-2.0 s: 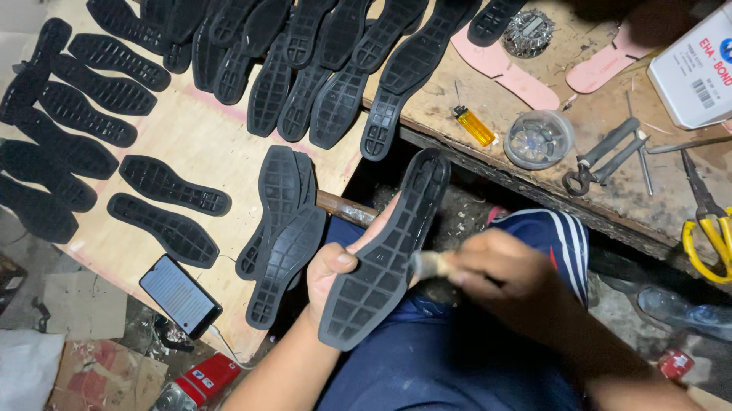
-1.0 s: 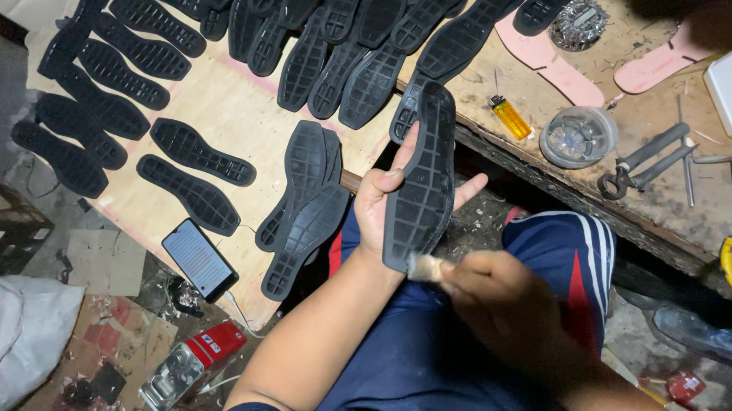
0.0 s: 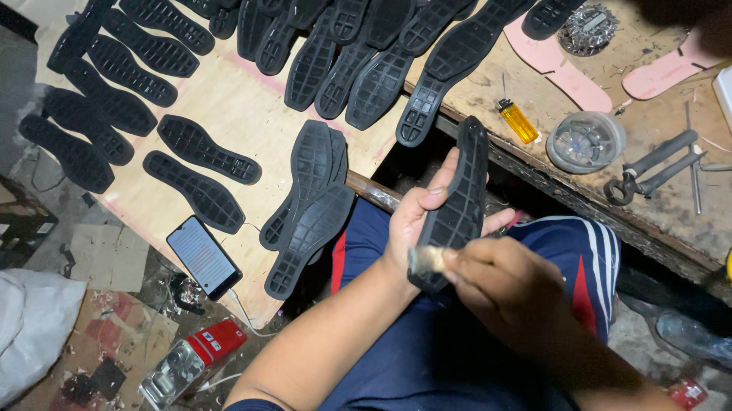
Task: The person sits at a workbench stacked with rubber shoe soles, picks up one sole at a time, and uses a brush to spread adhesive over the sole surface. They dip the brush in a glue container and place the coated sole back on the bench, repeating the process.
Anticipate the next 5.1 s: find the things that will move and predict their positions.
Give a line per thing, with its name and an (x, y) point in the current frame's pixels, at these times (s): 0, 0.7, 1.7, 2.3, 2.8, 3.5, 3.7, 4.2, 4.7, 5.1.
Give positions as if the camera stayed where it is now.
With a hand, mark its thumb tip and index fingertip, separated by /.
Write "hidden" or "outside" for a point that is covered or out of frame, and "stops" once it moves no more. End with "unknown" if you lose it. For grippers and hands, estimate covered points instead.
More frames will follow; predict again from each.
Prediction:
wooden-handled glue brush: (435, 259) (483, 212) (500, 191) (420, 283) (461, 238) (473, 217) (419, 262) (468, 209) (509, 196) (452, 236)
black rubber shoe sole: (457, 203) (453, 227) (441, 245) (432, 193) (410, 170) (423, 186) (437, 190) (437, 199) (413, 238) (412, 246)
left hand: (437, 194)/(468, 147) (392, 198)/(461, 169) (390, 202)/(466, 184) (365, 157)/(435, 129) (341, 143)/(413, 106) (354, 157)/(429, 125) (370, 158)/(436, 130) (393, 171)/(442, 142) (366, 206)/(434, 172) (394, 230)/(447, 181)
right hand: (459, 279)/(451, 261) (483, 247)/(483, 224) (509, 208)/(513, 187) (446, 305)/(434, 286) (469, 267)/(467, 246) (479, 246)/(478, 225) (446, 277)/(437, 259) (479, 250)/(475, 235) (521, 204)/(527, 180) (471, 242)/(464, 219)

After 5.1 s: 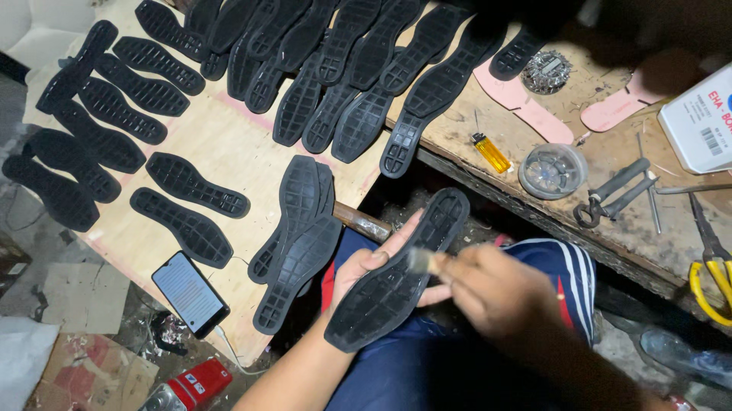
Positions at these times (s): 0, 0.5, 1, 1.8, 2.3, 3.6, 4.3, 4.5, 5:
wooden-handled glue brush: (435, 264) (439, 255) (490, 214) (489, 229) (477, 232) (428, 277) (402, 281) (407, 280) (413, 300)
black rubber shoe sole: (398, 274) (401, 287) (394, 290) (390, 292) (395, 278) (400, 206) (417, 224) (423, 228) (402, 249)
left hand: (379, 260)/(428, 211) (377, 274)/(435, 225) (362, 281)/(422, 229) (357, 281)/(424, 230) (367, 268)/(424, 220) (357, 181)/(411, 152) (377, 191)/(430, 172) (374, 198)/(438, 178) (348, 218)/(421, 195)
right hand: (453, 268)/(445, 247) (456, 259)/(452, 240) (496, 231)/(498, 212) (502, 246)/(502, 221) (488, 251)/(488, 230) (439, 305)/(435, 288) (424, 300)/(413, 285) (428, 299)/(417, 283) (455, 280)/(449, 268)

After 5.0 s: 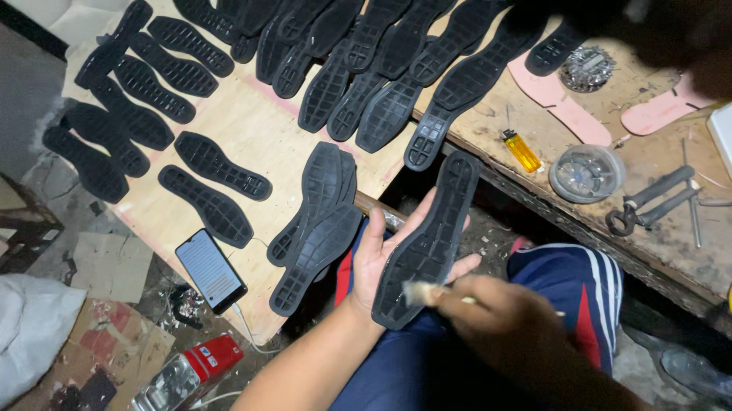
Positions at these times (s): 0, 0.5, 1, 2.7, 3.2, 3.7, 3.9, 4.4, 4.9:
wooden-handled glue brush: (431, 295) (513, 263) (514, 275) hidden hidden hidden (567, 261) (564, 259) (603, 171)
black rubber shoe sole: (428, 242) (303, 201) (244, 141) (249, 145) stops
black rubber shoe sole: (316, 258) (316, 258) (316, 258) (316, 258) (316, 258) (316, 258) (325, 258) (339, 263) (332, 313)
black rubber shoe sole: (266, 0) (266, 0) (266, 0) outside outside outside stops
left hand: (372, 208)/(446, 190) (280, 185)/(287, 172) (224, 113)/(232, 111) (249, 56)/(228, 38) (242, 35)/(222, 16) (292, 116)/(283, 95) (331, 242)/(317, 216) (340, 277)/(331, 252) (307, 271)/(335, 233)
right hand: (476, 278)/(470, 266) (523, 276)/(518, 259) (520, 282)/(514, 264) unknown

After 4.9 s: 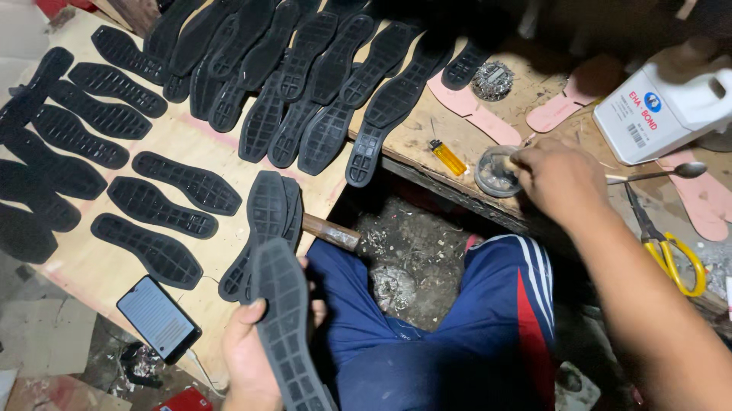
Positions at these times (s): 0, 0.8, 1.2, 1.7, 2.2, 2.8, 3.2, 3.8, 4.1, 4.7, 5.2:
wooden-handled glue brush: (517, 167) (460, 228) (423, 239) (456, 227) (463, 224) (457, 221) (421, 256) (402, 300) (513, 169) (505, 172) (434, 233)
black rubber shoe sole: (288, 337) (384, 295) (388, 301) (378, 302) (375, 306) (366, 307) (364, 297) (368, 287) (368, 307) (368, 264) (382, 256)
left hand: (257, 299)/(283, 257) (380, 297)/(384, 222) (390, 311)/(393, 227) (368, 310)/(385, 230) (355, 305)/(390, 231) (352, 300)/(385, 246) (342, 290)/(376, 238) (347, 280)/(371, 232) (342, 325)/(377, 270) (346, 291)/(371, 220) (359, 284)/(380, 207)
right hand: (521, 171)/(520, 158) (469, 238)/(471, 208) (425, 254)/(429, 230) (460, 244)/(458, 219) (464, 244)/(462, 220) (457, 240)/(454, 214) (428, 279)/(423, 261) (422, 306)/(407, 301) (526, 180)/(516, 167) (505, 179)/(506, 167) (445, 253)/(441, 229)

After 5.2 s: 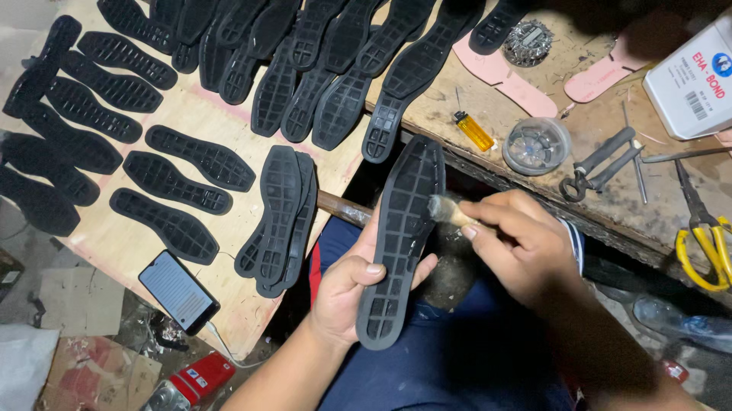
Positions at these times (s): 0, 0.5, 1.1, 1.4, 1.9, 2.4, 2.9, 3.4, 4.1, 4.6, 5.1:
wooden-handled glue brush: (457, 216) (443, 233) (420, 276) (405, 281) (433, 230) (417, 254) (462, 186) (435, 209) (455, 196) (395, 289) (392, 249)
black rubber shoe sole: (400, 240) (406, 216) (396, 192) (413, 203) (423, 213) (419, 244) (408, 264) (404, 226) (396, 254) (389, 206) (399, 204)
left hand: (375, 270)/(399, 186) (379, 237)/(405, 163) (379, 205)/(387, 137) (399, 209)/(413, 150) (377, 196)/(421, 162) (343, 216)/(421, 191) (344, 242)/(415, 208) (334, 201)/(398, 173) (320, 230)/(398, 195) (325, 179)/(378, 145) (334, 173)/(385, 141)
right hand: (469, 237)/(466, 211) (460, 262)/(450, 236) (440, 294)/(430, 273) (435, 296)/(419, 277) (444, 266)/(434, 251) (445, 265)/(436, 243) (474, 210)/(475, 190) (430, 262)/(420, 245) (463, 224)/(457, 202) (420, 296)/(405, 282) (413, 269)/(405, 248)

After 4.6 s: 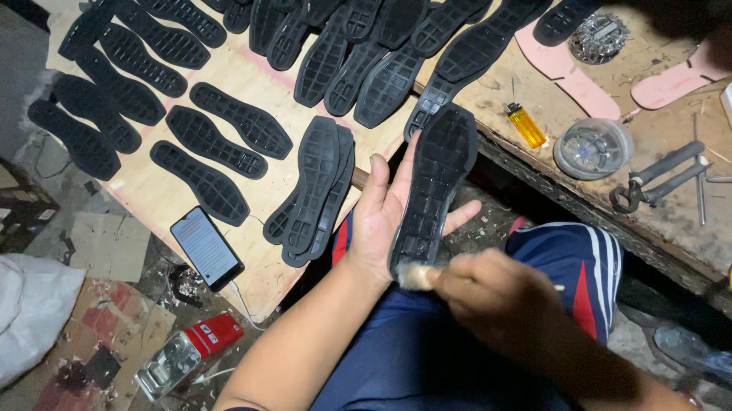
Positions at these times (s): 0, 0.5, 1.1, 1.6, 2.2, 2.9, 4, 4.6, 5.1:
wooden-handled glue brush: (427, 277) (430, 237) (463, 230) (442, 295) (456, 248) (474, 241) (502, 199) (484, 209) (504, 194)
black rubber shoe sole: (432, 192) (443, 191) (421, 179) (414, 202) (416, 237) (415, 252) (412, 277) (416, 275) (417, 268)
left hand: (373, 155)/(429, 127) (383, 151)/(437, 125) (349, 152)/(413, 119) (328, 178)/(424, 142) (376, 188)/(443, 188) (383, 196)/(438, 168) (390, 228)/(442, 203) (402, 224)/(449, 202) (383, 214)/(437, 198)
right hand: (451, 288)/(437, 272) (448, 260)/(444, 237) (466, 271)/(458, 248) (459, 298)/(446, 283) (481, 260)/(480, 239) (505, 244)/(508, 224) (524, 215)/(530, 194) (489, 238)/(495, 218) (509, 226)/(513, 208)

